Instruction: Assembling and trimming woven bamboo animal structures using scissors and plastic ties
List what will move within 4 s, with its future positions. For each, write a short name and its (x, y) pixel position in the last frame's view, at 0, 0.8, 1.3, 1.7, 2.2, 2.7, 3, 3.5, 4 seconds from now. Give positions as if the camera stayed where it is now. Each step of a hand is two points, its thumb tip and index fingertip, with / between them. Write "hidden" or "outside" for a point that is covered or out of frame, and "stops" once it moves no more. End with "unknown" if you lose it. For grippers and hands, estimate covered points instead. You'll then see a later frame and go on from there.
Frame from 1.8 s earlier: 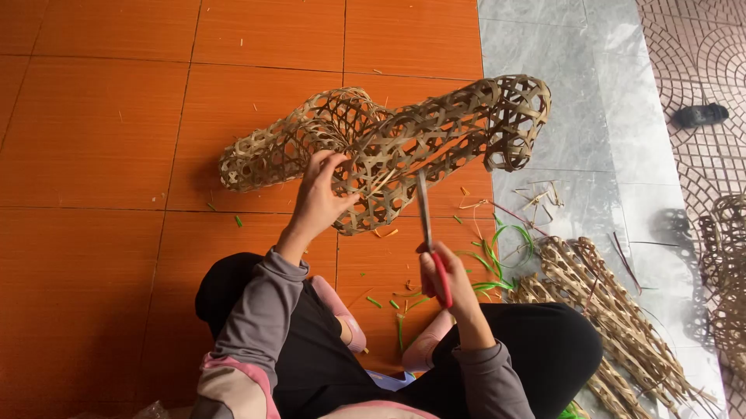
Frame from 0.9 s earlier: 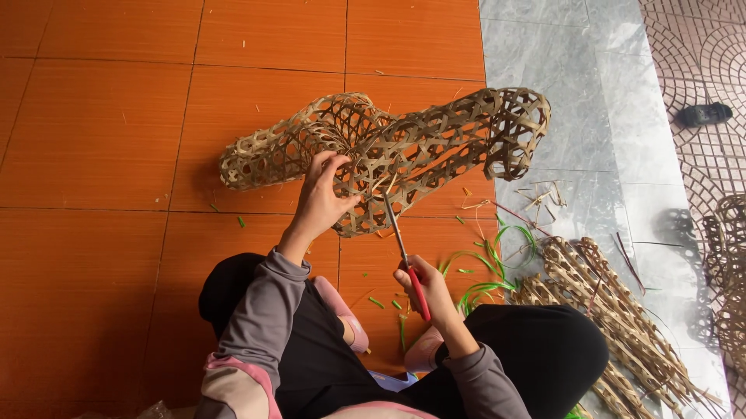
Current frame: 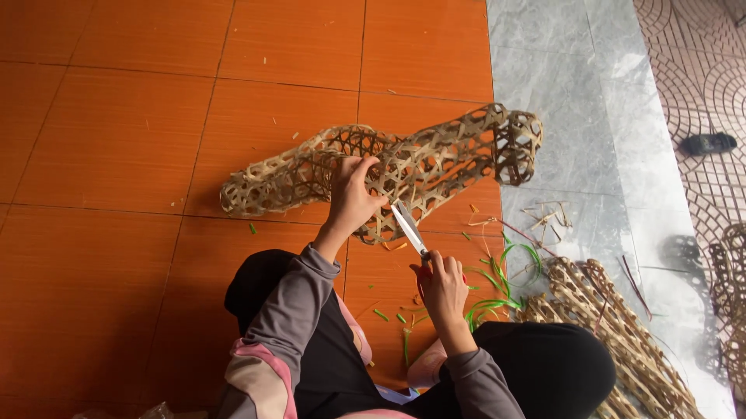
woven bamboo animal frame: (385, 165) (378, 174) (364, 194) (365, 195) (364, 192) (364, 171) (360, 185) (356, 192) (359, 192)
red-handled scissors: (423, 253) (430, 248) (446, 224) (437, 226) (437, 234) (593, 255) (488, 259) (399, 195) (394, 192)
left hand: (378, 198)/(376, 164) (384, 194)/(375, 156) (417, 225)/(410, 200) (415, 234)/(416, 207) (414, 227)/(413, 197) (396, 235)/(408, 202) (386, 243)/(381, 223) (373, 239)/(337, 231) (372, 238)/(337, 231)
right hand: (410, 267)/(430, 257) (417, 259)/(434, 251) (419, 236)/(449, 223) (432, 239)/(441, 228) (426, 253)/(442, 236) (569, 262)/(592, 258) (472, 266)/(487, 255) (398, 205)/(402, 193) (391, 205)/(393, 185)

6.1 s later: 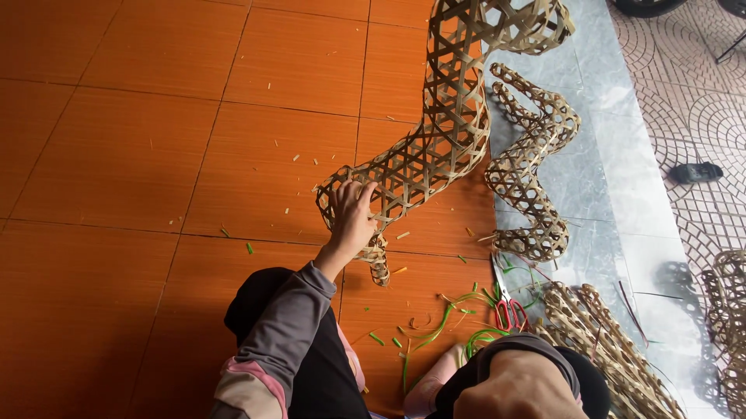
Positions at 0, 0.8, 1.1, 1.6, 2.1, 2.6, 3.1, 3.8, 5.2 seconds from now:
woven bamboo animal frame: (437, 151) (456, 163) (454, 177) (456, 182) (459, 198) (466, 211) (497, 223) (393, 214) (396, 139)
left hand: (370, 217)/(373, 185) (367, 209)/(379, 186) (373, 208)/(384, 191) (366, 213)/(384, 193) (367, 216)/(383, 199) (359, 215)/(384, 193) (367, 219)/(401, 206) (404, 241)/(405, 205) (411, 174)/(374, 131)

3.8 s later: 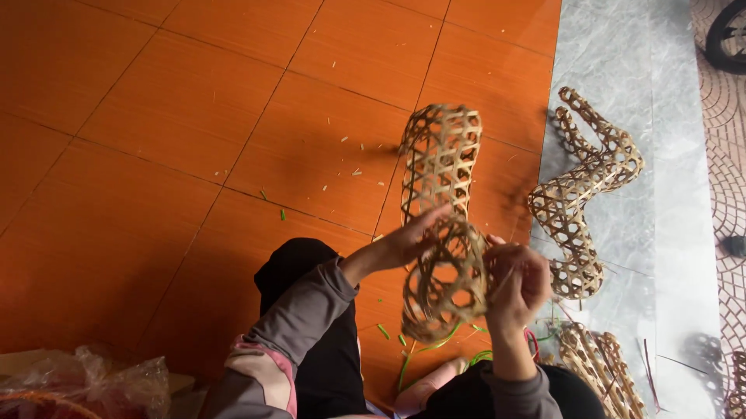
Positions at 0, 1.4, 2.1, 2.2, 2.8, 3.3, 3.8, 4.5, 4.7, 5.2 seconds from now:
woven bamboo animal frame: (441, 209) (464, 136) (486, 160) (486, 161) (487, 165) (486, 170) (485, 175) (494, 189) (499, 197) (469, 189)
left hand: (448, 237)/(452, 204) (474, 173)/(441, 125) (497, 209)/(467, 162) (496, 209)/(467, 162) (512, 215)/(465, 162) (456, 183)/(456, 182) (445, 183)/(450, 190) (468, 249)/(475, 202) (470, 278)/(478, 226) (459, 279)/(464, 231)
right hand: (513, 258)/(507, 259) (466, 284)/(473, 267) (449, 248)/(469, 243) (451, 248)/(468, 245) (461, 247)/(475, 247) (462, 254)/(478, 255) (460, 255)/(476, 257) (515, 299)/(516, 292) (505, 351)/(528, 343) (504, 347)/(527, 332)

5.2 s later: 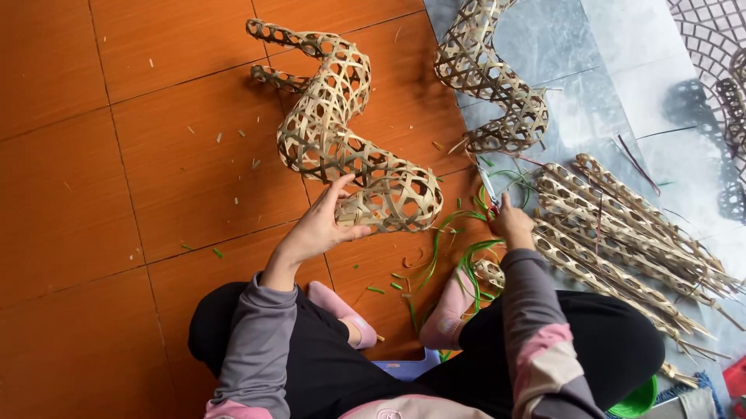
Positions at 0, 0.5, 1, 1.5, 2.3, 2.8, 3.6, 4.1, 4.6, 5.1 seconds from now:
woven bamboo animal frame: (326, 134) (310, 145) (320, 126) (314, 132) (376, 146) (380, 154) (387, 159) (387, 156) (386, 151) (382, 128)
red-handled scissors: (495, 203) (458, 215) (411, 217) (388, 227) (374, 251) (359, 251) (358, 251) (357, 241) (374, 235) (459, 214)
left hand: (372, 233)/(354, 177) (353, 245)/(343, 185) (336, 216)/(307, 183) (315, 215)/(293, 197) (318, 261)/(316, 222) (323, 268)/(317, 230) (328, 268)/(323, 234) (325, 262)/(314, 230) (321, 257)/(309, 222) (293, 233)/(309, 213)
right hand: (487, 228)/(501, 200) (458, 239)/(461, 213) (414, 230)/(415, 220) (395, 241)/(396, 232) (374, 269)/(378, 267) (360, 267)/(365, 259) (360, 265)/(365, 257) (360, 257)/(363, 249) (363, 251)/(367, 247) (422, 216)/(430, 212)

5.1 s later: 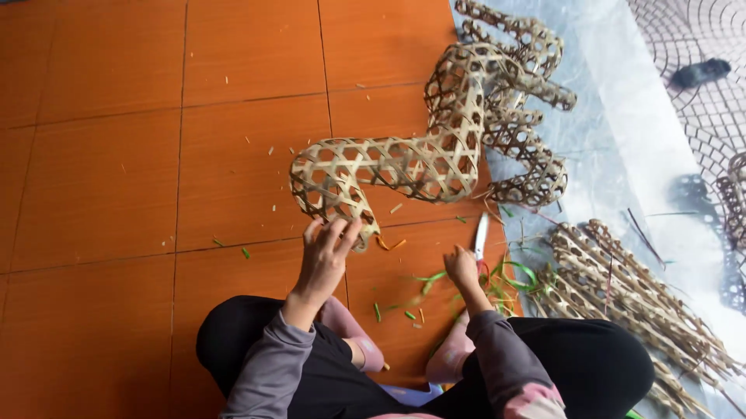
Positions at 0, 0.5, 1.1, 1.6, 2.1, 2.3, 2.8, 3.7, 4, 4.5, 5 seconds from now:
woven bamboo animal frame: (437, 161) (449, 143) (396, 154) (384, 150) (382, 152) (392, 146) (417, 122) (414, 121) (405, 127) stops
left hand: (339, 239)/(362, 222) (369, 264)/(380, 260) (375, 257)/(382, 255) (389, 222)/(352, 178) (350, 186)/(355, 165) (380, 203)/(347, 166) (408, 191)/(368, 151) (418, 189)/(368, 154) (415, 192)/(366, 156) (421, 188)/(362, 154) (409, 193)/(365, 157)
right hand: (444, 252)/(452, 250) (373, 259)/(384, 194) (424, 213)/(425, 176) (414, 195)/(391, 184) (403, 210)/(391, 179) (421, 200)/(417, 169) (415, 222)/(412, 227) (408, 223)/(415, 223) (400, 222)/(408, 223) (400, 218)/(411, 218) (386, 215)/(423, 205)

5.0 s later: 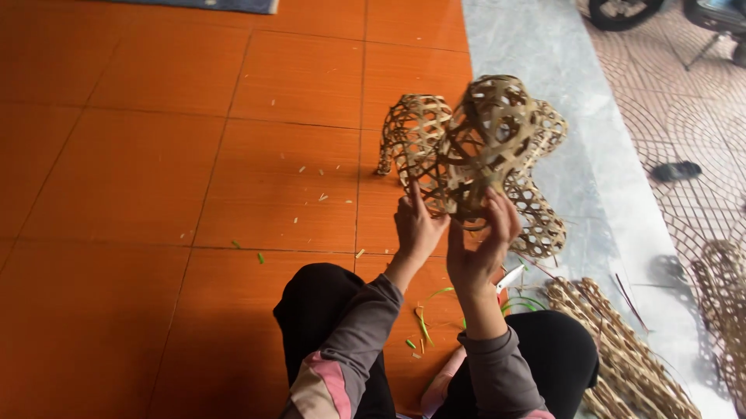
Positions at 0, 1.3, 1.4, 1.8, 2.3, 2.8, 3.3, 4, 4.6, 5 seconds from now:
woven bamboo animal frame: (460, 149) (455, 151) (454, 152) (454, 148) (450, 146) (446, 143) (445, 153) (427, 176) (435, 175) (417, 157)
left hand: (443, 215)/(412, 176) (455, 205)/(460, 198) (453, 204)/(459, 199) (454, 200)/(453, 201) (443, 196)/(446, 188) (434, 188)/(444, 183) (421, 191)/(417, 172) (428, 236)/(391, 196) (413, 237)/(397, 188) (400, 215)/(383, 195)
right hand: (450, 212)/(490, 203) (445, 234)/(458, 221) (447, 234)/(457, 221) (445, 231)/(448, 228) (441, 223)/(444, 222) (433, 219)/(447, 215) (468, 208)/(454, 186) (464, 230)/(469, 198) (498, 198)/(470, 130) (451, 181)/(461, 111)

